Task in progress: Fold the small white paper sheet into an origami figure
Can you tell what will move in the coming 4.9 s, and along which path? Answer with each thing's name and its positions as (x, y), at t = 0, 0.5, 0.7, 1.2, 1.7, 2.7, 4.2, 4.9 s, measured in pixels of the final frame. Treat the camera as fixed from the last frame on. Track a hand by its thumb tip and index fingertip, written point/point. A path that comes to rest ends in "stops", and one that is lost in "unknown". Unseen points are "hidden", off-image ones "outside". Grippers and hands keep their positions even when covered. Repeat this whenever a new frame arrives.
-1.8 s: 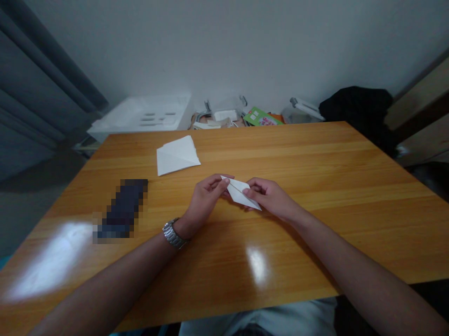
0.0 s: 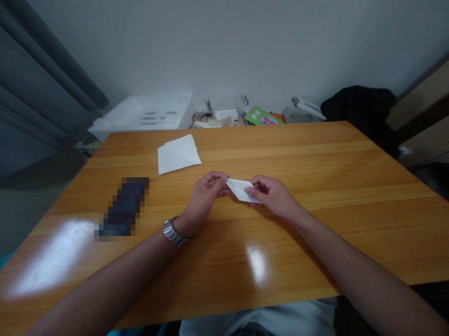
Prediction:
small folded white paper: (243, 190) (243, 192) (244, 193) (243, 197) (241, 198) (238, 192) (237, 200) (237, 191)
left hand: (228, 178)/(227, 179) (232, 180)/(231, 183) (233, 182)/(232, 184) (238, 189)/(237, 191) (239, 191)/(238, 194) (236, 185)/(233, 188) (241, 191)/(238, 194) (235, 184)/(232, 186)

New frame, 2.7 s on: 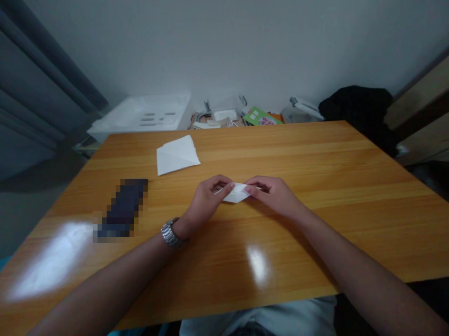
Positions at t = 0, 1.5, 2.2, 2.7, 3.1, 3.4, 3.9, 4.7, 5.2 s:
small folded white paper: (237, 192) (236, 200) (236, 191) (239, 186) (239, 187) (239, 190) (242, 187) (244, 183) (240, 183)
left hand: (236, 185)/(233, 188) (240, 191)/(237, 194) (234, 184)/(231, 186) (232, 183)/(230, 182) (233, 186)/(231, 186) (234, 188)/(233, 188) (233, 184)/(233, 190) (229, 181)/(231, 186) (228, 180)/(229, 175)
right hand: (246, 189)/(243, 191) (246, 188)/(245, 200) (248, 184)/(246, 190) (253, 177)/(249, 185) (249, 182)/(246, 183) (248, 188)/(245, 189) (249, 184)/(248, 186) (252, 180)/(250, 182) (249, 183)/(246, 181)

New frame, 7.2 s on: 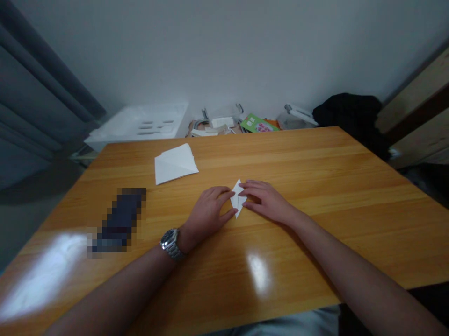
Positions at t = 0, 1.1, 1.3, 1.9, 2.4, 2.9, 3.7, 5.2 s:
left hand: (235, 209)/(235, 195) (230, 205)/(233, 199) (230, 205)/(234, 198) (232, 206)/(236, 204) (232, 206)/(235, 204) (232, 205)/(236, 204) (232, 205)/(236, 200) (232, 197)/(231, 200)
right hand: (244, 203)/(239, 196) (244, 203)/(249, 204) (245, 205)/(245, 201) (245, 213)/(242, 207) (246, 210)/(244, 210) (247, 210)/(245, 210) (247, 196)/(246, 198) (241, 196)/(242, 197)

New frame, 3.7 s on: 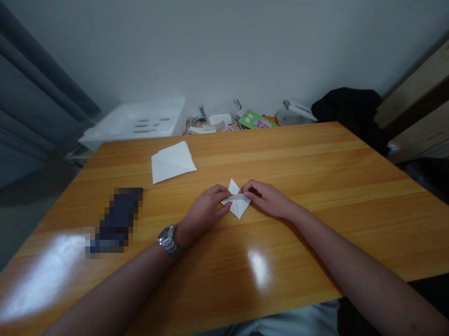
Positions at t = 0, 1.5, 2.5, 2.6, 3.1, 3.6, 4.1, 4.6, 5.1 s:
small folded white paper: (236, 200) (237, 199) (235, 191) (235, 190) (234, 189) (233, 191) stops
left hand: (231, 203)/(235, 198) (230, 195)/(230, 198) (230, 192)/(233, 187) (229, 192)/(232, 187) (229, 193)/(229, 184) (229, 188)/(230, 182) (227, 191)/(228, 184) (234, 193)/(231, 189) (231, 191)/(234, 185)
right hand: (246, 193)/(245, 196) (240, 193)/(241, 195) (240, 193)/(236, 188) (240, 193)/(237, 188) (238, 195)/(240, 192) (235, 200)/(238, 195) (240, 198)/(234, 184) (239, 191)/(234, 185) (241, 191)/(237, 184)

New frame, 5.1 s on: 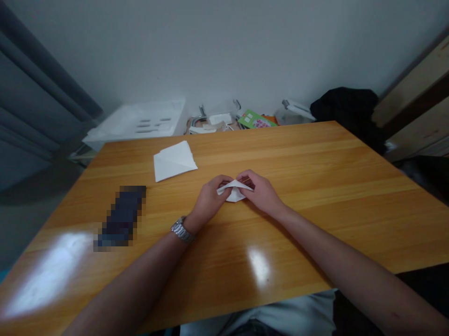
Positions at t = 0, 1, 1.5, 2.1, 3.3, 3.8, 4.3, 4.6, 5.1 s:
right hand: (241, 188)/(237, 182) (242, 192)/(235, 187) (247, 186)/(242, 180) (248, 185)/(244, 178) (245, 185)/(243, 180) (244, 189)/(242, 180) (243, 189)/(243, 180) (245, 183)/(246, 183) (247, 180)/(245, 185)

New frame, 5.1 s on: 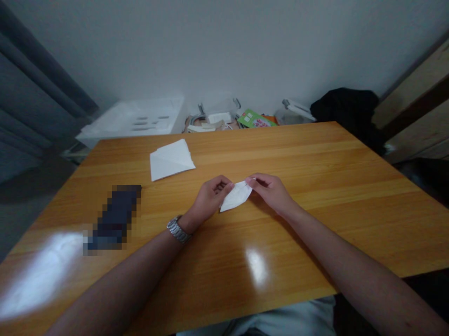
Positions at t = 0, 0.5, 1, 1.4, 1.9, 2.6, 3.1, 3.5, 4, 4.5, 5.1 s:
left hand: (236, 185)/(232, 191) (236, 185)/(233, 189) (236, 185)/(232, 189) (235, 185)/(232, 188) (239, 190)/(237, 192) (233, 186)/(235, 182) (232, 184)/(232, 179) (231, 183)/(232, 182) (228, 182)/(234, 179) (235, 186)/(235, 181) (233, 183)/(233, 186)
right hand: (247, 180)/(244, 186) (248, 179)/(245, 184) (247, 182)/(247, 184) (249, 181)/(247, 185) (244, 188)/(243, 190) (246, 184)/(247, 185) (241, 189)/(242, 191) (239, 191)/(240, 193) stops

